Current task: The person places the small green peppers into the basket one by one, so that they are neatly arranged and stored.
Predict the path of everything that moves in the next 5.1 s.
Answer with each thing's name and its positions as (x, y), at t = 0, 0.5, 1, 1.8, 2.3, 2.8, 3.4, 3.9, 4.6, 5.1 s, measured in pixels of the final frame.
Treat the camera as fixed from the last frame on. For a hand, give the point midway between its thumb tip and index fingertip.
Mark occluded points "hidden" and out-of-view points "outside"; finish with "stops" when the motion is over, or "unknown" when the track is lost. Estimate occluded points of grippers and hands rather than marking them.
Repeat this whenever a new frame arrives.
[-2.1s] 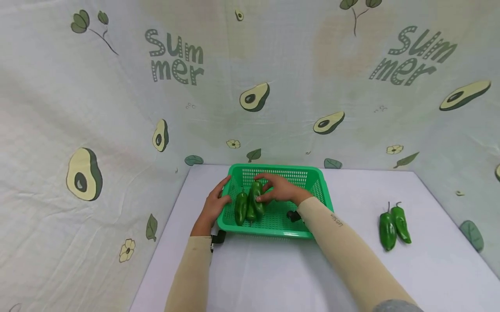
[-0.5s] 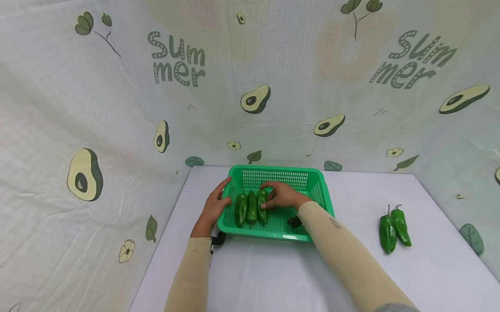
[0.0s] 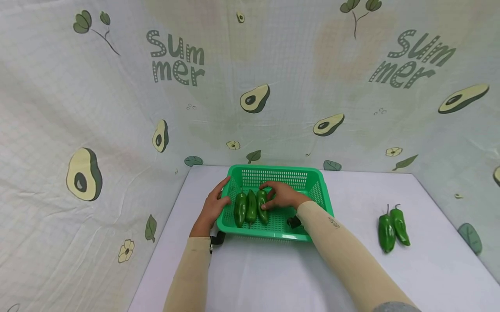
right hand: (261, 200) (262, 200) (262, 201) (263, 200) (269, 198) (285, 192) (327, 185) (346, 199) (334, 211) (334, 214)

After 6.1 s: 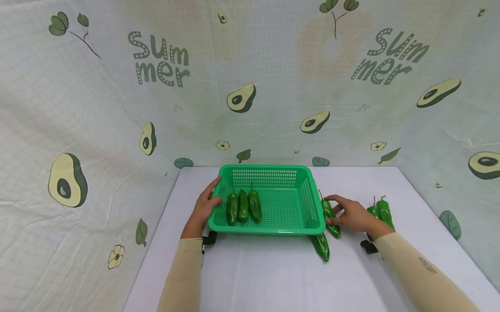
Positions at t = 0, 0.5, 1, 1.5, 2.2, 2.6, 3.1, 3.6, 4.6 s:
small green pepper: (331, 218) (333, 217) (336, 215) (337, 203) (322, 184) (305, 180) (281, 185) (266, 189) (260, 198)
right hand: (329, 212) (333, 210) (336, 207) (336, 195) (321, 175) (303, 172) (280, 176) (264, 181) (259, 190)

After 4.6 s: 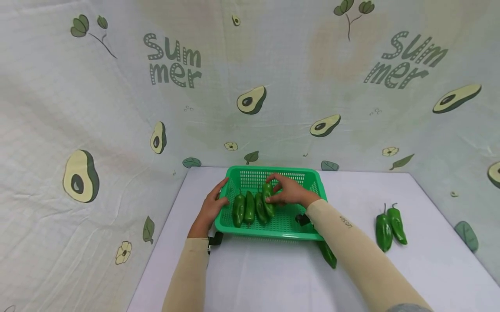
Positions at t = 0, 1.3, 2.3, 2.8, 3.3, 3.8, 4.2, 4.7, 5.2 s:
small green pepper: (268, 200) (273, 208) stops
right hand: (267, 193) (271, 201) (272, 202) (273, 201) (275, 201) (290, 192) (313, 191) (343, 206) (336, 231)

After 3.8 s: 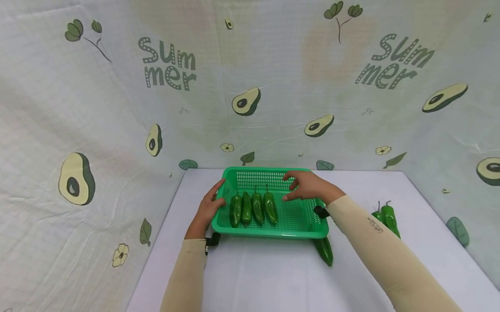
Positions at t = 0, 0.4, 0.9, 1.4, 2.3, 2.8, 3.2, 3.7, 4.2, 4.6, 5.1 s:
small green pepper: (324, 250) (324, 250) (324, 250) (324, 250) (326, 249) (327, 250) (328, 249) (331, 243) (342, 235) (344, 221) (331, 199)
right hand: (285, 191) (307, 190) (337, 204) (331, 229) (325, 237) (326, 236) (328, 236) (332, 234) (342, 226) (346, 212) (331, 190)

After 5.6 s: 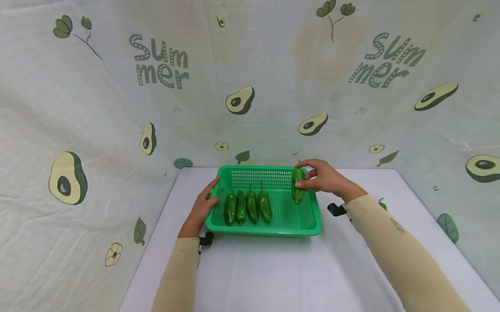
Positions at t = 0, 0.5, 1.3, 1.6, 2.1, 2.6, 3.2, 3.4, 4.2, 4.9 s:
small green pepper: (298, 185) (275, 193) (269, 204) (270, 204) (271, 210) stops
right hand: (298, 177) (274, 185) (269, 199) (271, 200) (270, 202) (271, 203) (277, 195) (282, 193) (332, 203) (364, 219)

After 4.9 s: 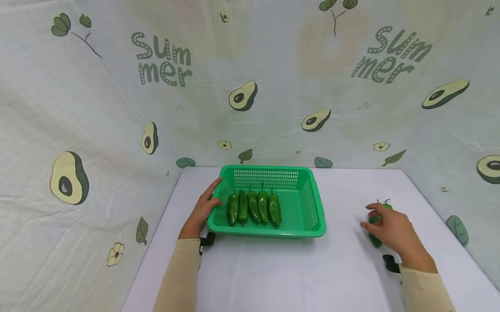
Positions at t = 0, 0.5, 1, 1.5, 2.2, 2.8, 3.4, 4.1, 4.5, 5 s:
small green pepper: (376, 229) (377, 225) (378, 224) (376, 224) (372, 228) (368, 227) (366, 227) (356, 227) (349, 212) (326, 191)
right hand: (369, 220) (379, 221) (383, 223) (382, 222) (377, 221) (373, 221) (370, 222) (360, 220) (352, 204) (328, 183)

